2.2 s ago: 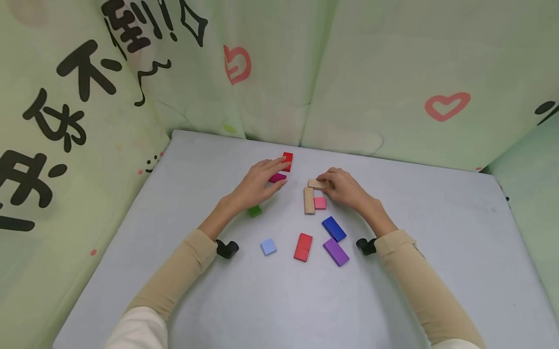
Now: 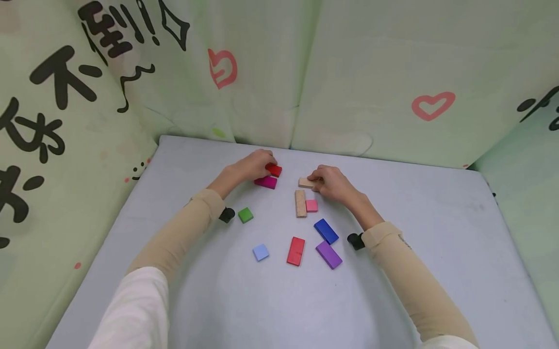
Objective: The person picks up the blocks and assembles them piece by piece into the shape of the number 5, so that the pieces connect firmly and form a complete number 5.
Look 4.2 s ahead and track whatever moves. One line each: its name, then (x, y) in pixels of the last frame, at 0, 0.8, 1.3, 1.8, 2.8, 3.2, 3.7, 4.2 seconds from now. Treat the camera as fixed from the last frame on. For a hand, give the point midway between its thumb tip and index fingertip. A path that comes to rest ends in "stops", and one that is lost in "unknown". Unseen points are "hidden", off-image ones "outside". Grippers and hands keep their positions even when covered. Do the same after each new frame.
red rectangular block: (273, 170) (271, 170) (273, 173) (280, 177) (289, 184) stops
magenta rectangular block: (266, 181) (263, 188) (264, 193) (264, 193) (264, 193) hidden hidden hidden
left hand: (282, 170) (282, 171) (281, 173) (288, 177) (298, 183) stops

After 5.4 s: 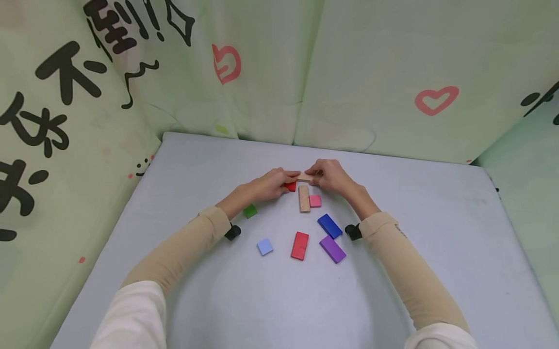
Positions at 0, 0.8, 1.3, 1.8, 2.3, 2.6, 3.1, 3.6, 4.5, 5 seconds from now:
teal square block: hidden (353, 195) (353, 195) (353, 190) (352, 190) (348, 188) (340, 183) (331, 181) stops
right hand: (315, 177) (334, 174) (352, 181) (357, 189) (357, 190) (353, 187) (345, 182) (336, 179) (333, 178) (332, 178)

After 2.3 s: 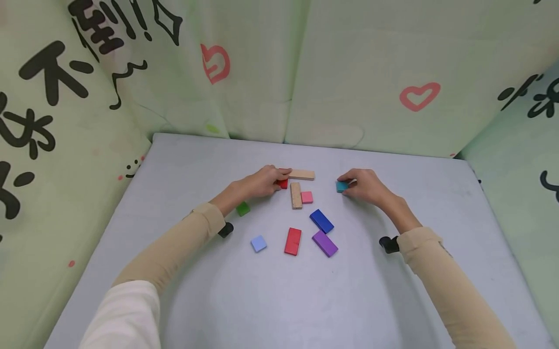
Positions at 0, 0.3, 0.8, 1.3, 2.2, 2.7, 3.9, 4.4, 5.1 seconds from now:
teal square block: (342, 186) (338, 184) (330, 179) (322, 177) stops
left hand: (294, 182) (294, 182) (294, 182) (293, 183) (294, 182) (294, 182) (272, 181) (269, 184) (269, 186)
right hand: (347, 185) (343, 183) (335, 178) (327, 175) (323, 175) (322, 175) (314, 181) (301, 189) (307, 193)

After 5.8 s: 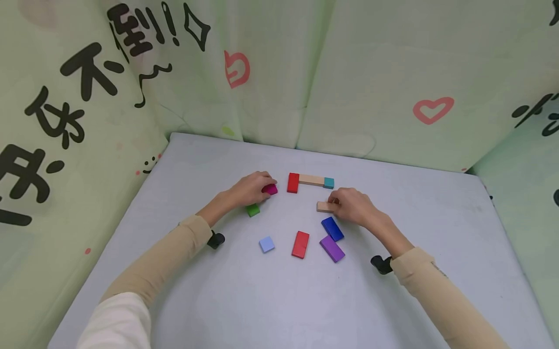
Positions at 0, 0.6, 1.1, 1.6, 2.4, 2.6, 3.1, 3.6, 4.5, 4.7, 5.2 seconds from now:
magenta rectangular block: (269, 190) (269, 196) (275, 201) (287, 207) (290, 206) (291, 205) stops
plain wooden block: (328, 207) (327, 207) (326, 207) (326, 207) (326, 207) (326, 207) (325, 207) (326, 207) (313, 205) (311, 206) (309, 207)
left hand: (282, 191) (279, 197) (284, 202) (296, 207) (300, 208) stops
right hand: (336, 205) (335, 205) (333, 205) (334, 205) (334, 205) (333, 205) (333, 205) (333, 206) (321, 204) (319, 205) (316, 206)

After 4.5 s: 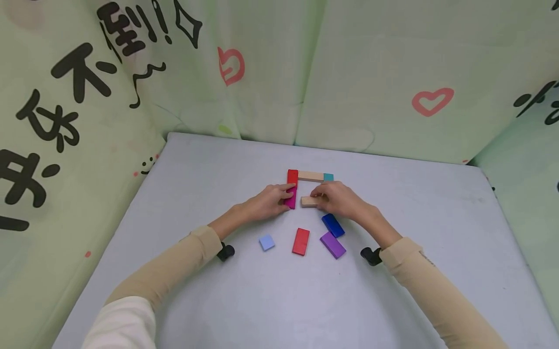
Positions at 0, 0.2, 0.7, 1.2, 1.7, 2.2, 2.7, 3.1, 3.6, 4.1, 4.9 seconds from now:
right hand: (320, 200) (318, 201) (315, 203) (314, 204) (314, 204) (314, 204) (316, 204) (315, 203) (315, 204) (319, 201) (348, 202)

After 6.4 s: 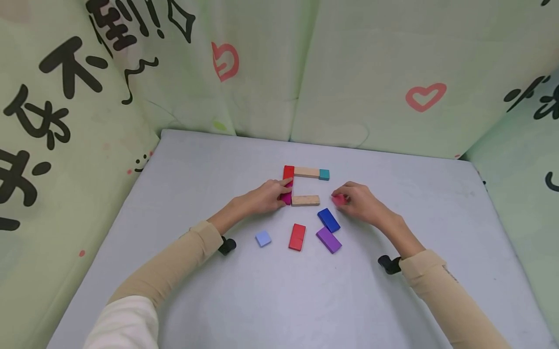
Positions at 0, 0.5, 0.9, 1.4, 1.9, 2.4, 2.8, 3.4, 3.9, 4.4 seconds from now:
pink square block: (338, 200) (331, 199) (327, 200) stops
right hand: (341, 200) (334, 199) (330, 199) (328, 200) (333, 200) (337, 218) (335, 221) (337, 227) (340, 222) (338, 216)

